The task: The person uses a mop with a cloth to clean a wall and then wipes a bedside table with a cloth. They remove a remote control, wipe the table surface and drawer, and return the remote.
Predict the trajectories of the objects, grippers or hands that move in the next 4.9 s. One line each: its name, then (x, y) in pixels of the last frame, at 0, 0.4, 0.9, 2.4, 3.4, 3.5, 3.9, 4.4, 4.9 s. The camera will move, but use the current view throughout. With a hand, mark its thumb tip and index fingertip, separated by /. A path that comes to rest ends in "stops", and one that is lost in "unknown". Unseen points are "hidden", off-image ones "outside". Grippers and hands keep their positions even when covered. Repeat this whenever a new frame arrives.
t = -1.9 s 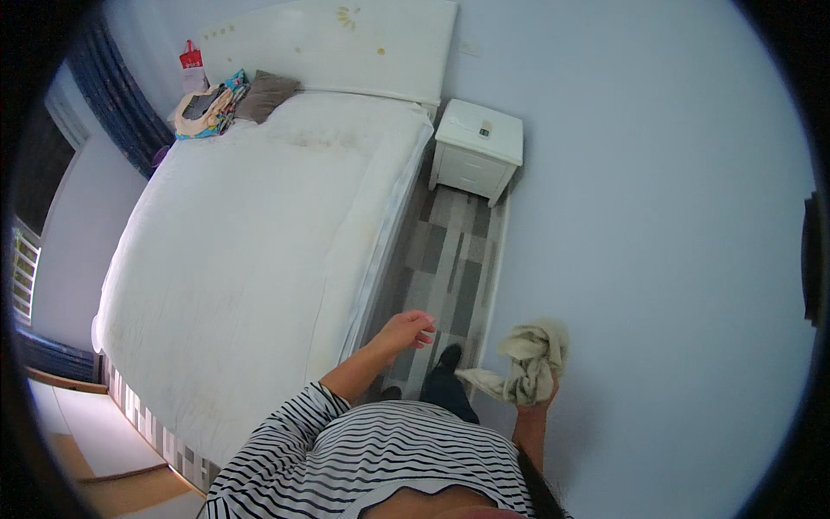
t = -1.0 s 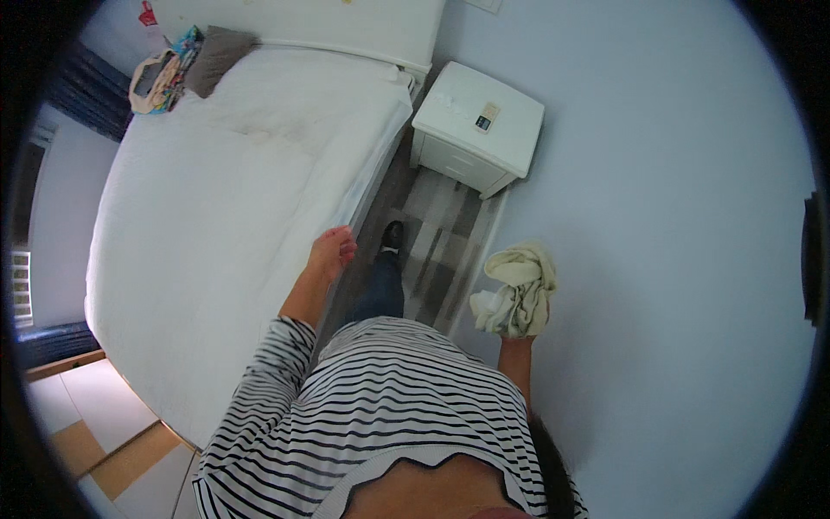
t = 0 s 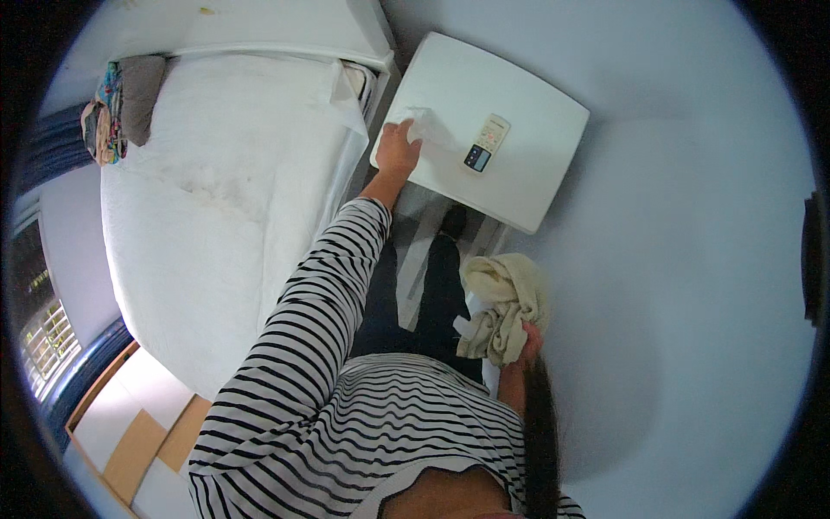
beige cleaning cloth: (502, 304) (474, 312) (484, 288) (446, 137) (417, 189) (442, 196) (477, 98) (435, 190) (467, 82)
white remote control: (486, 143) (486, 143) (486, 143) (375, 192) (375, 186) (376, 187) (369, 186) (353, 188) (369, 210)
crumpled white tissue: (420, 123) (413, 137) (335, 328) hidden hidden hidden hidden hidden hidden
left hand: (420, 142)/(410, 120) (411, 151)/(412, 145) (324, 326)/(321, 325) (383, 197)/(374, 189) (381, 194)/(379, 174) (381, 199)/(379, 177) (373, 193)/(369, 172) (356, 195)/(349, 175) (376, 223)/(373, 203)
right hand: (522, 323)/(511, 307) (478, 329)/(480, 313) (498, 302)/(487, 295) (450, 174)/(447, 136) (430, 202)/(417, 179) (457, 204)/(443, 180) (462, 105)/(486, 79) (435, 212)/(423, 194) (464, 85)/(483, 60)

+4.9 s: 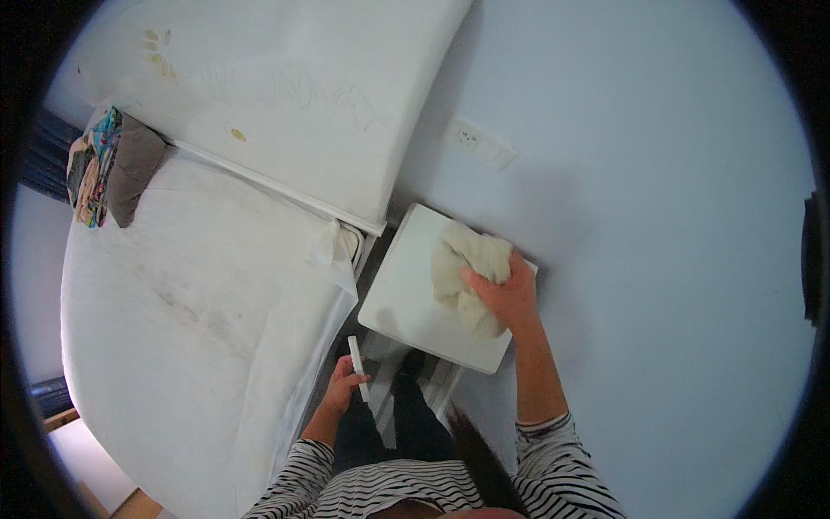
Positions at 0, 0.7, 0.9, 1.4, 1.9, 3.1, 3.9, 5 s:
beige cleaning cloth: (469, 272) (446, 138) (464, 156) (528, 317) (489, 338) (445, 238) (444, 255) (454, 329)
white remote control: (358, 367) (300, 370) (298, 365) (310, 366) (321, 361) (354, 381) (353, 366) (274, 259)
left hand: (364, 379)/(359, 359) (303, 377)/(298, 360) (302, 371)/(296, 353) (315, 370)/(309, 352) (325, 371)/(322, 350) (357, 391)/(353, 371) (360, 374)/(351, 358) (349, 252)/(338, 237)
right hand: (468, 277)/(482, 251) (463, 160)/(466, 122) (485, 171)/(490, 136) (539, 294)/(531, 296) (498, 331)/(508, 322) (438, 255)/(455, 235) (439, 277)/(455, 254) (445, 348)/(465, 327)

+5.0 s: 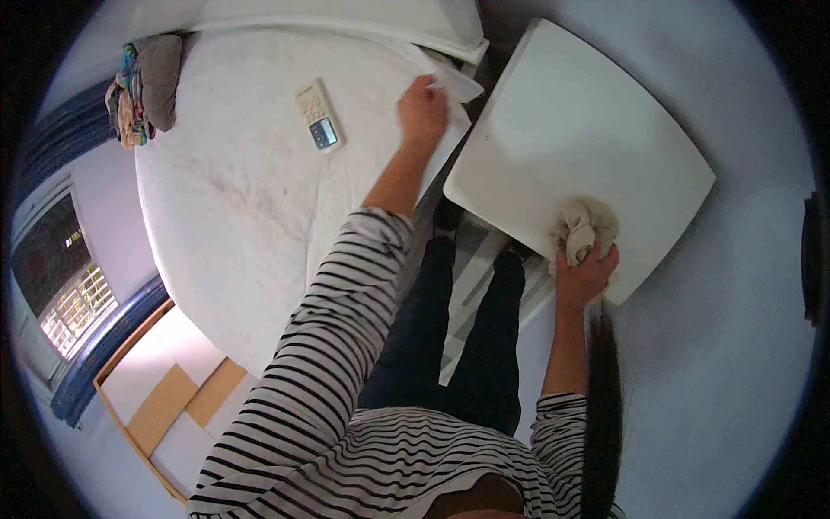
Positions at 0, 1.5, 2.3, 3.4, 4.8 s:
beige cleaning cloth: (584, 228) (545, 102) (523, 118) (583, 175) (617, 135)
left hand: (440, 94)/(423, 74) (501, 223)/(461, 150) (493, 217)/(461, 146) (497, 219)/(460, 147) (473, 212)/(423, 147)
right hand: (565, 251)/(599, 233) (538, 132)/(557, 100) (524, 145)/(531, 110) (576, 155)/(614, 134) (609, 133)/(635, 107)

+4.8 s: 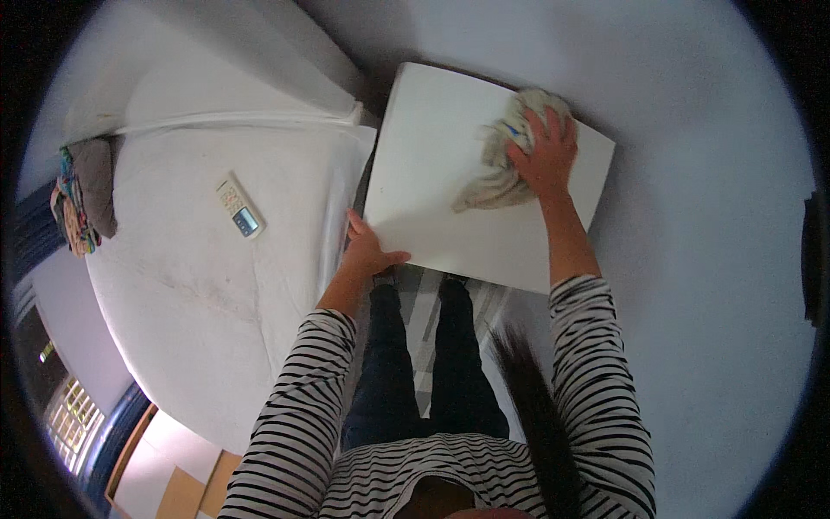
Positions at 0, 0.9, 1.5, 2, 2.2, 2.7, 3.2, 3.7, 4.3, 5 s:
beige cleaning cloth: (516, 145) (547, 155) (539, 260) (432, 234) (470, 247) (394, 202) (487, 273) (420, 243) (567, 298) (399, 254)
left hand: (404, 260)/(343, 212) (386, 257)/(335, 210) (398, 251)/(343, 204) (406, 244)/(358, 196) (395, 245)/(371, 196) (362, 256)/(372, 221) (380, 222)/(373, 211) (387, 207)/(364, 208) (415, 253)/(362, 206) (376, 283)/(361, 253)
right hand: (509, 146)/(527, 113) (547, 149)/(573, 122) (545, 262)/(574, 259) (412, 261)/(428, 231) (459, 270)/(469, 240) (377, 224)/(373, 193) (491, 297)/(494, 272) (386, 271)/(376, 263) (570, 286)/(598, 277) (398, 247)/(440, 257)

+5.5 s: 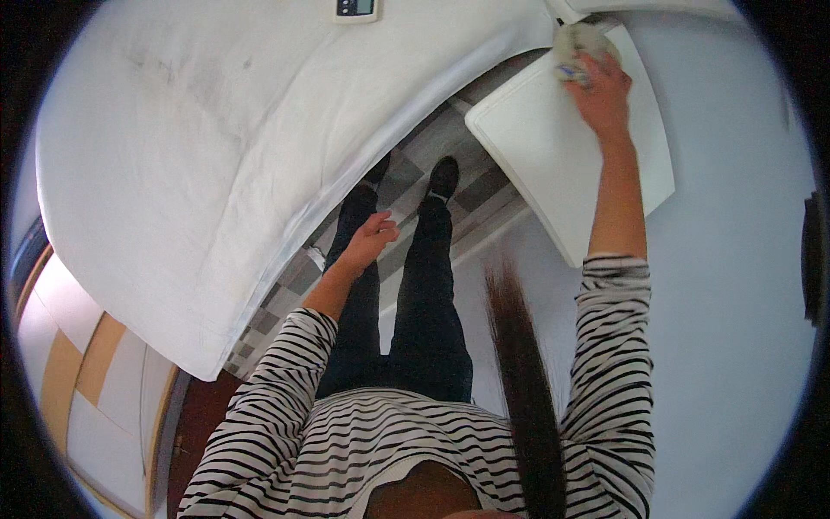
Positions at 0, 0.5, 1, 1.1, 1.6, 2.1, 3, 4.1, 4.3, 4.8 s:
beige cleaning cloth: (582, 52) (489, 161) (479, 122) (486, 143) (590, 68) (549, 96) (581, 239) (584, 227) (566, 238) (508, 273)
white bedside table: (573, 140) (573, 140) (573, 140) (573, 140) (573, 140) (573, 140) (556, 151) (526, 172) (514, 176) (477, 195)
left hand: (396, 232)/(391, 214) (389, 208)/(385, 192) (425, 186)/(412, 157) (432, 173)/(415, 139) (510, 150)/(473, 111) (494, 201)/(458, 165) (475, 206)/(453, 170) (441, 210)/(410, 196) (421, 204)/(395, 190) (373, 195)/(345, 168)
right hand: (568, 81)/(576, 49) (474, 211)/(455, 190) (477, 163)/(461, 137) (475, 189)/(454, 170) (596, 54)/(595, 26) (556, 101)/(550, 68) (580, 242)/(607, 245) (600, 228)/(611, 221) (585, 238)/(594, 231) (523, 275)/(535, 268)

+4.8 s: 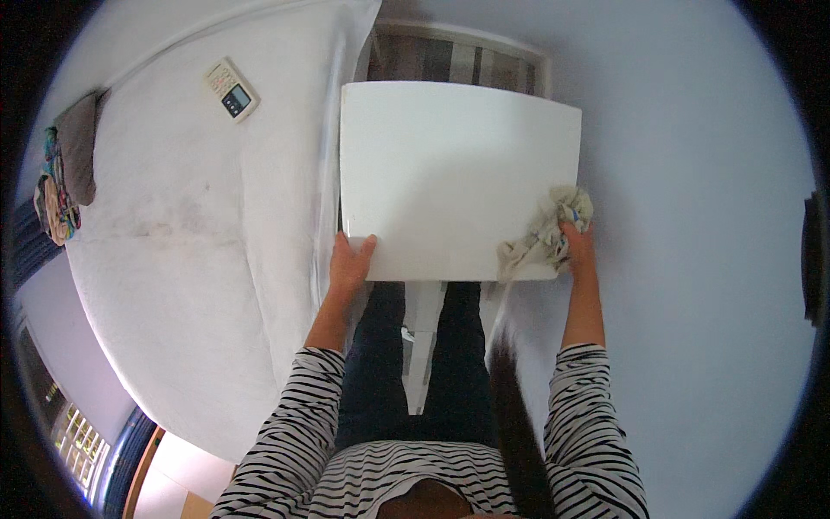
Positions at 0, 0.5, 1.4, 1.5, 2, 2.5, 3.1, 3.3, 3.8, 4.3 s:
beige cleaning cloth: (550, 231) (528, 282) (502, 336) (506, 335) (495, 334) (505, 332) (522, 298) (525, 295) (512, 308) (511, 319)
white bedside table: (458, 180) (463, 221) (442, 302) (450, 296) (437, 290) (436, 310) (430, 316) (426, 320) (425, 341) (423, 348)
left hand: (371, 240)/(342, 234) (381, 257)/(337, 244) (368, 331)/(334, 318) (373, 329)/(339, 313) (360, 331)/(340, 317) (370, 323)/(325, 307) (359, 297)/(321, 282) (348, 307)/(315, 291) (333, 320)/(299, 307) (335, 316)/(303, 299)
right hand: (561, 222)/(574, 209) (540, 279)/(558, 267) (512, 333)/(535, 322) (513, 333)/(537, 322) (508, 328)/(527, 316) (522, 324)/(522, 312) (541, 292)/(534, 282) (540, 289)/(534, 277) (530, 307)/(535, 289) (527, 315)/(531, 297)

